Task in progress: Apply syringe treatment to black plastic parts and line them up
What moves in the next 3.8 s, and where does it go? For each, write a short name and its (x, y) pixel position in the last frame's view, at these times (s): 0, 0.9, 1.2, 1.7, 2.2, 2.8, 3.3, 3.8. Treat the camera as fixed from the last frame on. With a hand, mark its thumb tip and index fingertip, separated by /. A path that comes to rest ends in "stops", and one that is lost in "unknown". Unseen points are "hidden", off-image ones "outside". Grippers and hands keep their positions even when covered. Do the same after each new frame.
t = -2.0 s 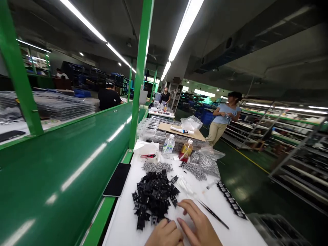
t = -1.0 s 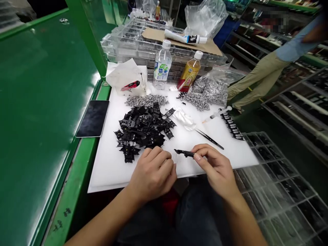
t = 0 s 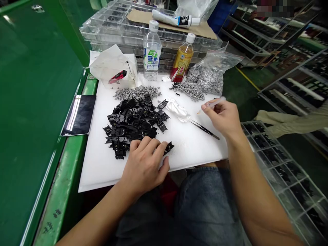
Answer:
black plastic part: (169, 148) (173, 156) stops
syringe with orange tip: (212, 109) (217, 126) (203, 137) (193, 141) (193, 142) (195, 143) (198, 144) (198, 145)
left hand: (167, 155)/(167, 145) (178, 164)/(170, 149) (175, 163)/(170, 151) stops

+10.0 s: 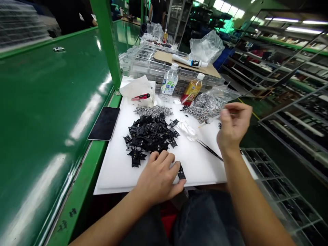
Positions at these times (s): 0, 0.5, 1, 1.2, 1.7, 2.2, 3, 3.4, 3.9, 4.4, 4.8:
right hand: (217, 112)/(215, 108) (166, 118)/(171, 119) (192, 160)/(190, 161) (192, 159)/(192, 161) (192, 160)/(192, 163) (187, 170)/(186, 173) (187, 170)/(190, 175) (219, 141)/(220, 141) (209, 123)/(208, 122) (210, 123)/(209, 123) (209, 126)/(206, 127)

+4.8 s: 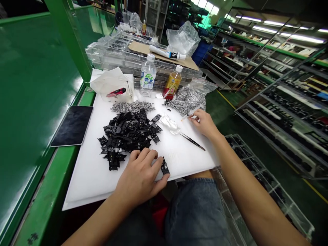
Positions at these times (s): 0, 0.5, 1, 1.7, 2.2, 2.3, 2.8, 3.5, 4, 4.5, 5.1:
black plastic part: (165, 167) (165, 166) (165, 168) (165, 168) (166, 170) (165, 170) (167, 166) (169, 164) (168, 164) (167, 166) (184, 158)
left hand: (166, 173)/(161, 162) (167, 173)/(161, 163) (167, 173)/(161, 163) (168, 174)/(161, 164) (168, 175)/(160, 167) (168, 175)/(161, 166) (162, 173)/(167, 162) (164, 175)/(168, 171) (164, 175)/(168, 171) (164, 174)/(168, 169) (163, 170)/(170, 161)
right hand: (190, 120)/(188, 121) (190, 123)/(189, 122) (190, 125)/(191, 127) (174, 162)/(173, 165) (167, 166)/(166, 171) (167, 166)/(167, 171) (175, 165)/(170, 154) (172, 166)/(171, 161) (173, 164)/(171, 160) (173, 168)/(167, 163) (194, 159)/(190, 153)

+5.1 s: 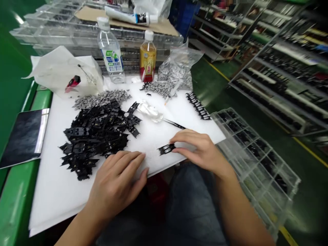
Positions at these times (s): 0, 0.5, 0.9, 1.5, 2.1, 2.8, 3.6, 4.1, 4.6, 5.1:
black plastic part: (167, 149) (209, 123) (207, 125) stops
syringe with orange tip: (174, 90) (174, 90) (174, 90) (174, 90) (173, 95) (179, 139) (182, 141) (183, 143) stops
black plastic part: (134, 131) (134, 131) (134, 131) (145, 135) (149, 163) stops
left hand: (144, 168)/(148, 158) (143, 166)/(147, 164) (144, 169)/(146, 167) (141, 171)/(142, 172) (152, 170)/(145, 153) (151, 173)/(148, 156) (152, 173)/(149, 158) (152, 173)/(149, 156) (156, 173)/(148, 156) (155, 172)/(148, 156)
right hand: (177, 149)/(173, 142) (215, 125)/(214, 120) (215, 123)/(217, 118) (145, 141)/(152, 147) (167, 96)/(172, 93) (180, 135)/(177, 144) (188, 128)/(181, 151) (187, 129)/(180, 150) (181, 134)/(183, 150) (182, 140)/(184, 149)

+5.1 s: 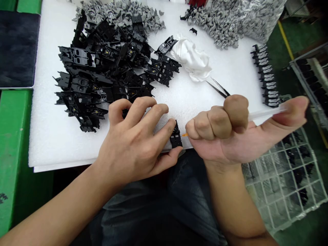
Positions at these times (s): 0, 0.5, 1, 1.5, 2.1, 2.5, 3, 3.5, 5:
syringe with orange tip: (243, 119) (245, 120) (246, 120) (248, 127) (251, 126) (252, 127) (240, 117) (235, 121) (239, 124)

